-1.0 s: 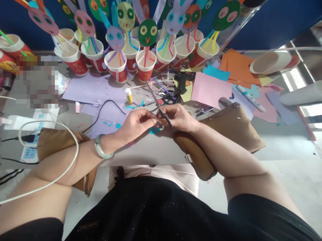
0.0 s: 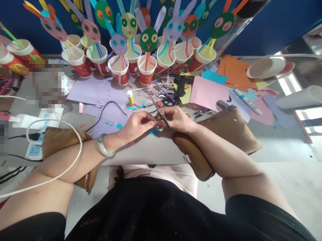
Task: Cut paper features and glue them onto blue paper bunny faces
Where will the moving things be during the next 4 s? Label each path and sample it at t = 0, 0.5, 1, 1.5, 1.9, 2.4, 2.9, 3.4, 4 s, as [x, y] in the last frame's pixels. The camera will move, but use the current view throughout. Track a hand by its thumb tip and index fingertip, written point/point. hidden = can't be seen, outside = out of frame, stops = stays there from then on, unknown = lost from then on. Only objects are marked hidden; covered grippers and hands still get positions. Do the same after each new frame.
black-handled scissors: [159, 112] [165, 102] [164, 106] [154, 115] [151, 116] [153, 114] [154, 112] [154, 114] [178, 132]
tiny pink paper piece: [156, 122] [153, 117] [159, 122] [135, 174] [87, 159] [94, 138] [77, 113] [90, 97] [145, 105]
left hand: [156, 122]/[154, 123] [155, 119]/[153, 121] [158, 123]/[157, 125] [134, 174]/[134, 178] [85, 161]/[86, 161] [93, 142]/[94, 143] [80, 120]/[79, 120] [87, 100]/[86, 98] [138, 108]/[140, 111]
right hand: [156, 126]/[162, 123] [157, 114]/[167, 113] [158, 115]/[169, 115] [154, 116]/[166, 116] [153, 116]/[160, 116] [153, 113]/[162, 114] [154, 112]/[163, 113] [153, 112]/[163, 113] [182, 136]/[190, 136]

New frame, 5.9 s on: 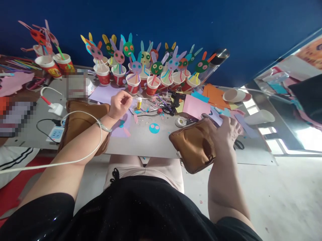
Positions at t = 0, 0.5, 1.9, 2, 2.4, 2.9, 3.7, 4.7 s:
brown cushion: [195, 145] [195, 147] [204, 134] stops
yellow glue stick: [139, 103] [139, 103] [141, 96] [143, 93] [142, 101] [136, 108] [137, 91] [135, 94]
tiny pink paper piece: [132, 98] [132, 95] [119, 90] [119, 91] [120, 92] [136, 97] [124, 86] [149, 111]
left hand: [132, 98]/[130, 100] [133, 97]/[130, 99] [119, 87]/[115, 92] [120, 87]/[116, 92] [122, 90]/[118, 92] [139, 98]/[136, 100] [125, 84]/[121, 88] [149, 111]/[147, 112]
right hand: [211, 117]/[216, 115] [203, 118]/[209, 123] [138, 100]/[140, 100] [139, 99]/[141, 100] [140, 103]/[144, 100] [157, 135]/[160, 138] [136, 97]/[136, 96] [149, 113]/[151, 112]

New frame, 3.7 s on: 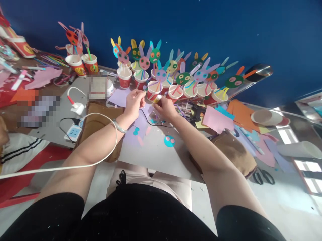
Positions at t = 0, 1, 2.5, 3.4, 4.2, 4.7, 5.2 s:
tiny pink paper piece: [145, 93] [167, 123] [175, 128] [176, 126] [173, 128] [173, 127] [184, 125]
left hand: [146, 91]/[141, 95] [167, 123]/[165, 124] [163, 153]/[167, 144] stops
right hand: [154, 105]/[154, 104] [168, 126]/[169, 123] [175, 130]/[177, 132] [176, 127]/[177, 128] [173, 126]/[175, 128] [172, 125]/[174, 128] [186, 123]/[186, 125]

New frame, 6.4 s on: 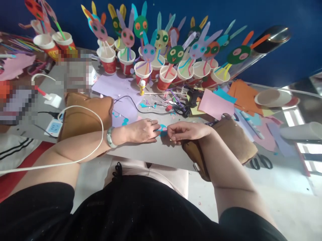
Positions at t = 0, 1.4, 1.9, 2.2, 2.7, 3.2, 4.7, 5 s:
tiny pink paper piece: [170, 139] [164, 128] [163, 129] [163, 129] [163, 129] [163, 129] [164, 129] [162, 132]
right hand: [172, 141]/[175, 141] [162, 130]/[168, 132] [163, 131]/[168, 134] [164, 131]/[167, 134] [164, 130]/[167, 133] [163, 131]/[166, 134] [166, 132]/[169, 133] [173, 131]/[175, 132]

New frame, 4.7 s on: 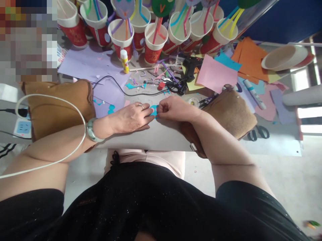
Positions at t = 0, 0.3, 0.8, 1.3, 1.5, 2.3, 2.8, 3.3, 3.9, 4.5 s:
right hand: [159, 115]/[162, 116] [167, 113]/[169, 114] [172, 118]/[159, 120] [170, 118]/[158, 118] [170, 118]/[157, 117] [168, 119]/[156, 117] [168, 120]/[157, 118] [169, 120]/[158, 118] [169, 120]/[158, 118] [166, 119]/[159, 119]

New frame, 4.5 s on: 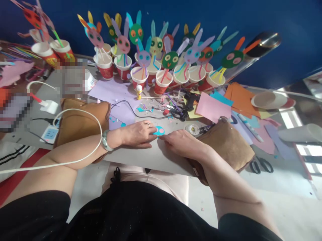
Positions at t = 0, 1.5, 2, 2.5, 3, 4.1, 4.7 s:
right hand: [169, 140]/[162, 139] [166, 137]/[164, 140] [166, 137]/[164, 140] [165, 138]/[162, 139] [165, 138]/[162, 138] [264, 87]/[263, 76] [196, 154]/[175, 143]

